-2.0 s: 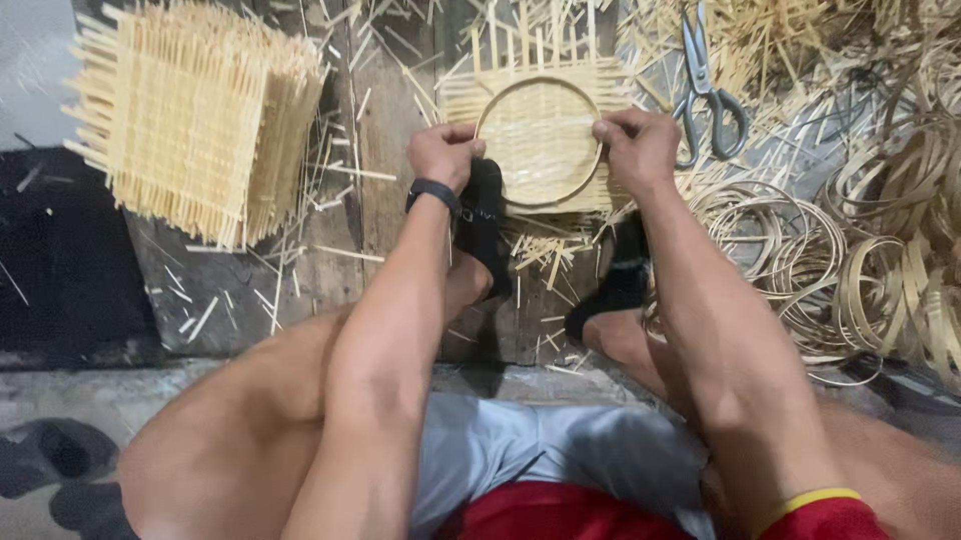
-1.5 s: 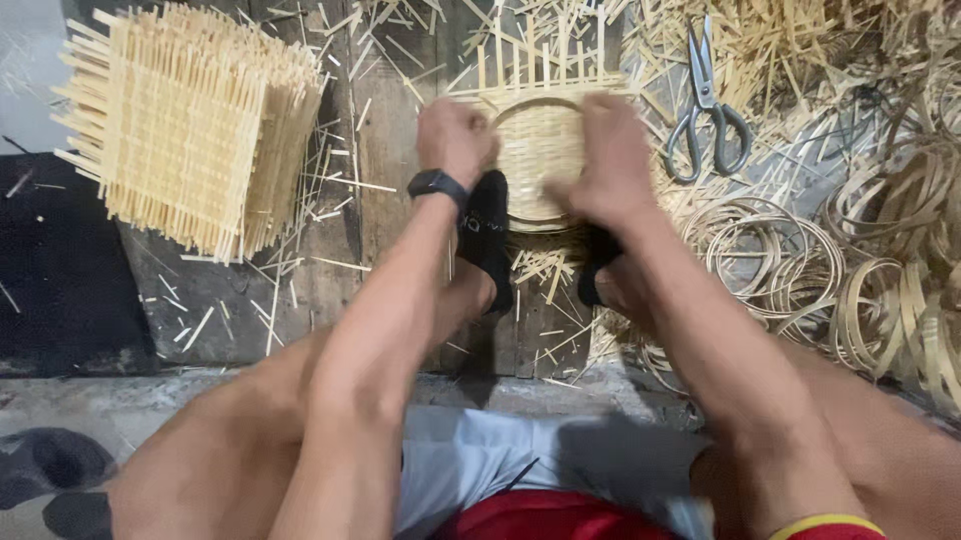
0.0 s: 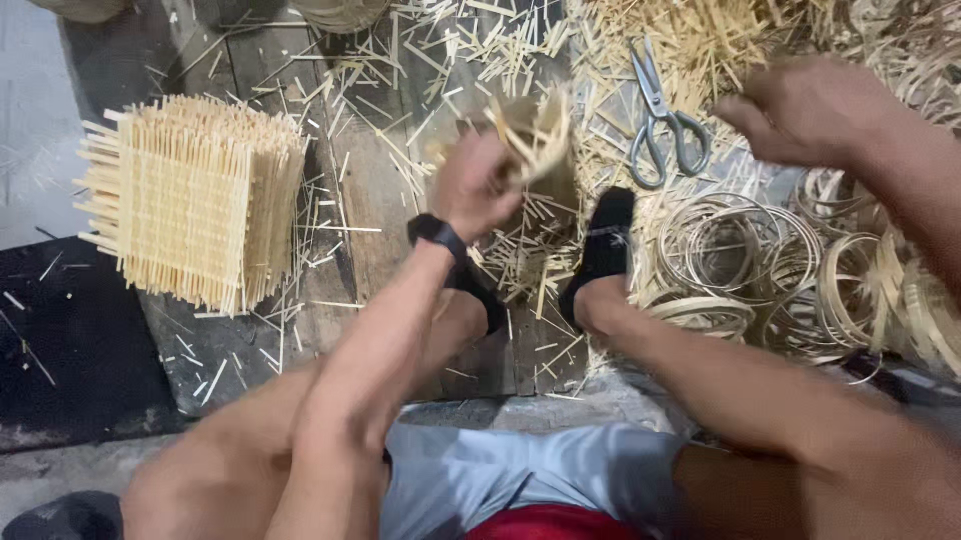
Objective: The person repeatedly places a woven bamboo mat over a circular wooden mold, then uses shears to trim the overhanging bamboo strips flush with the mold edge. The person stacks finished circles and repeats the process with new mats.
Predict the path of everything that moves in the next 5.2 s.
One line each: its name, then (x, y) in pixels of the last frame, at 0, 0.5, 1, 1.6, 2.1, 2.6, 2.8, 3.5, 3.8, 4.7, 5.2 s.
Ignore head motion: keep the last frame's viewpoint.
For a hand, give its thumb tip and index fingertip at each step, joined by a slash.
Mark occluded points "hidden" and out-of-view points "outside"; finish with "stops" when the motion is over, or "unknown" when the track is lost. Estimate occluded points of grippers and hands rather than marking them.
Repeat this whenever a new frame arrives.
steel shears with grey handles: (659, 117) (655, 136) (647, 184) (614, 199) (597, 185) (598, 178) (614, 180) (605, 165) (627, 174) (604, 179) (588, 175)
round wooden mold: (538, 202) (502, 190) (512, 200) (518, 194) (531, 200) (528, 207) (521, 210) stops
woven bamboo mat: (510, 147) (510, 191) (515, 192) (519, 186) (532, 190) hidden hidden hidden hidden hidden hidden
bamboo hoop: (510, 150) hidden hidden hidden hidden hidden (522, 203) (521, 197) (522, 202) hidden hidden
left hand: (509, 179)/(507, 166) (536, 200)/(458, 175) (534, 223)/(500, 150) (537, 223)/(508, 166) (542, 231)/(531, 167) (508, 228)/(544, 176) (553, 235)/(495, 172) (536, 242)/(495, 159) (552, 221)/(484, 176) (536, 239)/(498, 168) (522, 242)/(525, 171)
right hand: (718, 119)/(745, 123) (650, 192)/(682, 165) (624, 209)/(632, 219) (610, 223)/(641, 206) (614, 207)/(639, 192) (613, 199)/(637, 184) (620, 205)/(650, 185) (624, 183)/(645, 180) (634, 207)/(668, 177) (616, 209)/(642, 180) (613, 205)/(636, 186)

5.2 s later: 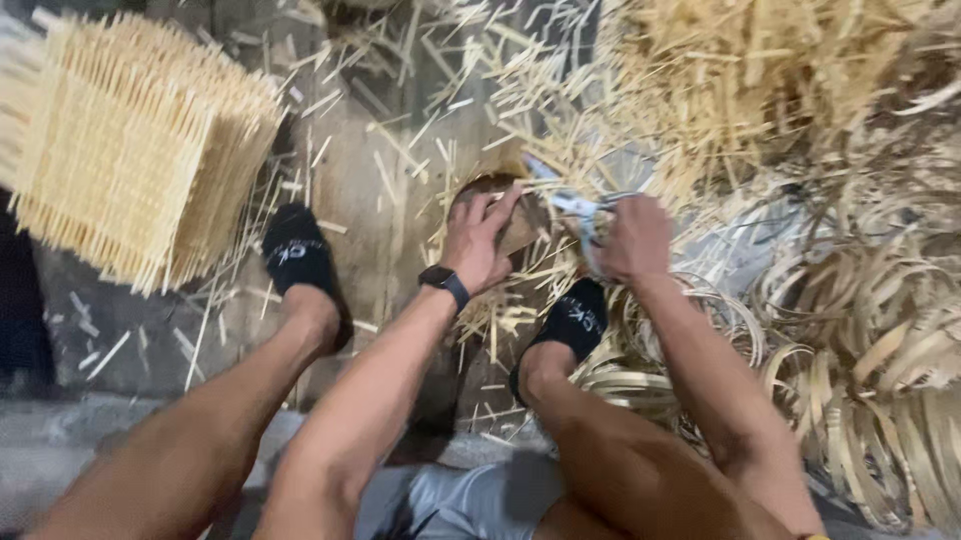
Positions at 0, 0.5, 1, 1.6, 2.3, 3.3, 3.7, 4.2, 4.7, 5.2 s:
steel shears with grey handles: (583, 210) (619, 200) (617, 219) (629, 223) (651, 190) stops
round wooden mold: (499, 218) (498, 210) (494, 225) (496, 226) (504, 251) (507, 230) (498, 206) (527, 233) (628, 216) (630, 232)
woven bamboo mat: hidden hidden hidden hidden hidden hidden hidden (497, 224) (461, 223) (501, 158)
bamboo hoop: hidden (507, 211) (500, 226) (500, 227) (504, 247) (506, 233) (497, 210) (508, 229) (461, 223) (501, 158)
left hand: (499, 259)/(519, 189) (536, 243)/(526, 175) (506, 270)/(533, 203) (514, 276)/(515, 194) (506, 195)/(499, 189) (457, 225)/(454, 224) (460, 231)/(465, 236) (494, 223)/(489, 199) (420, 186)/(413, 178) (456, 211)/(486, 200)
right hand: (594, 237)/(619, 223) (584, 224)/(613, 216) (596, 228)/(612, 215) (616, 228)/(621, 227) (547, 238)/(551, 237) (555, 250)/(551, 254) (533, 242)/(531, 251) (511, 263)/(553, 229) (617, 236)/(661, 213) (610, 235)/(677, 211)

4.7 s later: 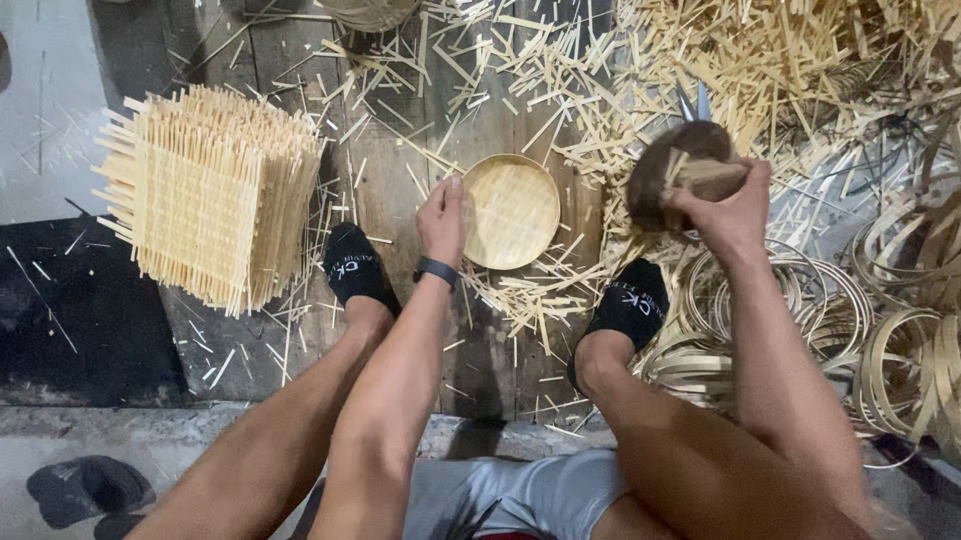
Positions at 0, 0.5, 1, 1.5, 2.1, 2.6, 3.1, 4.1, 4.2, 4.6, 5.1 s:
round wooden mold: (685, 177) (696, 194) (696, 188) (696, 193) (532, 208) (513, 204) (513, 204) hidden hidden hidden hidden
woven bamboo mat: (508, 212) (532, 141) hidden hidden hidden hidden hidden hidden hidden hidden hidden
bamboo hoop: (508, 212) (532, 141) hidden hidden hidden hidden hidden hidden hidden hidden hidden
woven bamboo mat: hidden hidden hidden hidden (179, 222) (186, 201) (247, 152) (510, 214) (508, 214) (515, 216) (521, 212)
woven bamboo mat: hidden hidden hidden hidden hidden hidden (272, 168) (170, 233) (201, 242) stops
left hand: (461, 182)/(457, 176) (496, 201)/(523, 185) outside outside (488, 187)/(487, 172) (272, 213)/(198, 183) (287, 187)/(294, 192) (320, 220)/(231, 180) (405, 221)/(335, 187) (458, 228)/(450, 214) (506, 261)/(531, 223)
right hand: (672, 200)/(728, 167) (672, 201)/(753, 161) (670, 196)/(752, 155) (673, 202)/(756, 160) (578, 194)/(568, 196) (621, 211)/(625, 209) (623, 206)/(617, 206) (592, 207)/(595, 203) (585, 213)/(591, 203) stops

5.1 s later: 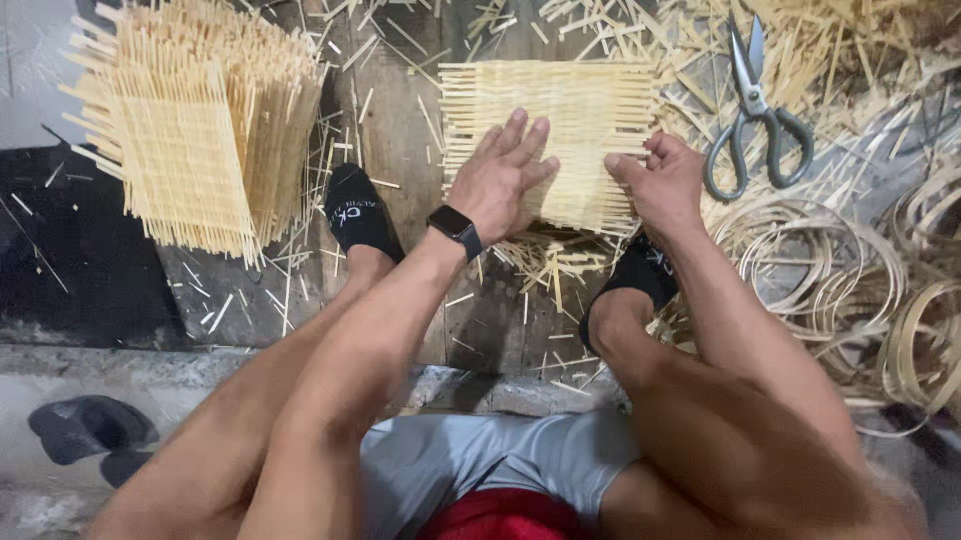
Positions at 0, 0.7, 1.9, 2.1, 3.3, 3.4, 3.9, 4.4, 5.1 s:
bamboo hoop: hidden hidden (611, 321) (587, 261) (538, 148) (544, 129) (554, 143) (552, 133) (559, 131)
left hand: (526, 205)/(556, 163) (538, 216)/(560, 154) (523, 102)/(562, 205) (517, 94)/(554, 163) (423, 79)/(444, 113) (434, 84)/(460, 102) (492, 142)/(485, 134) (492, 122)/(484, 117) (498, 128)/(490, 121)
right hand: (611, 158)/(621, 146) (870, 236)/(895, 232) (568, 217)/(583, 208) (581, 175)/(603, 136) (669, 123)/(627, 153) (663, 126)/(637, 126) (618, 136)/(624, 126) (619, 127)/(628, 116) (630, 130)/(637, 119)

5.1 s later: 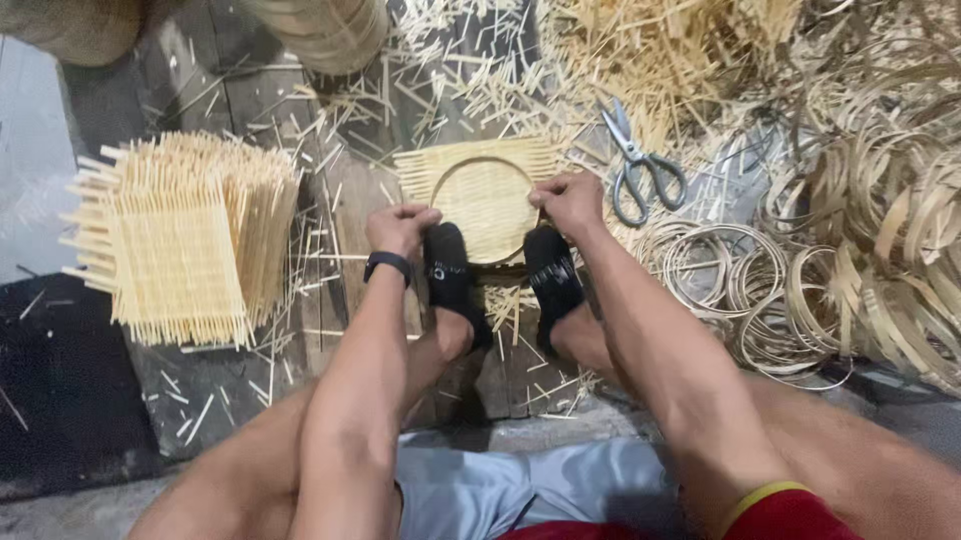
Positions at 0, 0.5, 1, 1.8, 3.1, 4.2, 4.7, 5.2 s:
steel shears with grey handles: (635, 159) (635, 159) (635, 159) (635, 159) (623, 202) (563, 212) (567, 205) (571, 203)
woven bamboo mat: (480, 195) (503, 183) (516, 186) (489, 205) (490, 194) (497, 206) (494, 207) (503, 209)
bamboo hoop: (483, 210) (497, 210) (507, 209) (487, 214) hidden hidden hidden hidden
left hand: (435, 216)/(426, 212) (462, 166)/(459, 158) (480, 157)/(484, 153) (466, 151)/(462, 164) (509, 234)/(463, 175) (520, 253)/(487, 189) (507, 258)/(480, 195) (510, 258)/(489, 195)
right hand: (536, 200)/(539, 192) (502, 254)/(497, 193) (490, 249)/(477, 214) (496, 151)/(494, 167) (619, 238)/(624, 227) (588, 226)/(603, 219) (585, 219)/(597, 207) (584, 218)/(604, 205)

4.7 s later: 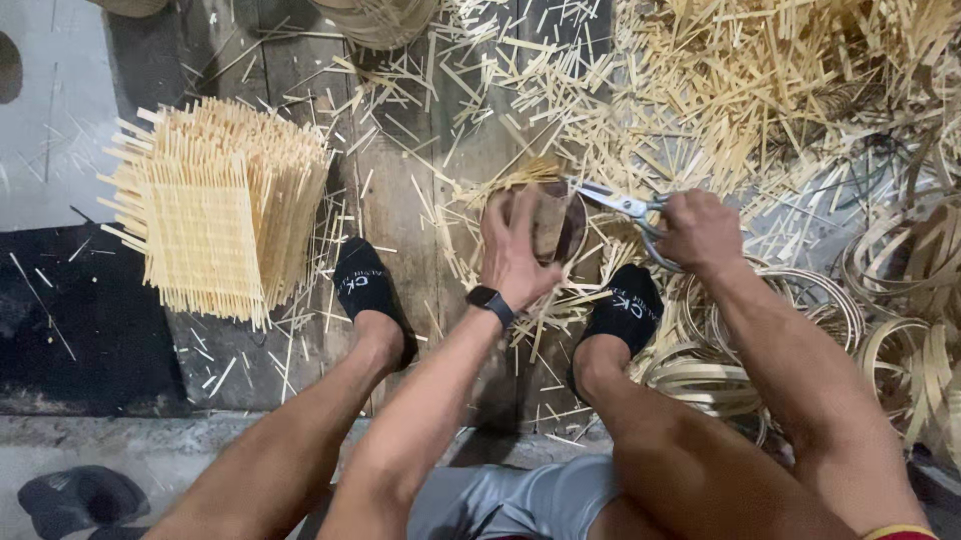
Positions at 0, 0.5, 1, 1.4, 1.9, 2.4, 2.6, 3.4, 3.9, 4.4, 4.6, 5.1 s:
steel shears with grey handles: (634, 208) (638, 206) (631, 209) (629, 210) (622, 207) (612, 209) (612, 214) (609, 207) (712, 194) (705, 189) stops
round wooden mold: (541, 225) (552, 223) (550, 233) (542, 226) (547, 234) (546, 234) (541, 236) (547, 232) (567, 238) stops
bamboo hoop: hidden hidden hidden (535, 229) (540, 235) (538, 235) (531, 238) (536, 234) (537, 237) (558, 245) stops
left hand: (549, 265)/(529, 193) (553, 265)/(540, 193) (535, 265)/(562, 205) (559, 266)/(505, 189) (529, 275)/(543, 197) (553, 265)/(524, 191) (539, 273)/(536, 197) (553, 277)/(562, 214) (512, 192)/(496, 188) (552, 194)/(546, 187) (546, 182)/(541, 177) (513, 232)/(500, 228)
right hand: (652, 227)/(670, 214) (652, 225)/(680, 213) (642, 230)/(674, 204) (643, 227)/(668, 206) (634, 229)/(667, 207) (623, 234)/(658, 210) (637, 224)/(657, 221) (627, 232)/(658, 208) (696, 221)/(746, 209) (602, 219)/(606, 221) (600, 219)/(605, 221) (603, 237)/(609, 243)

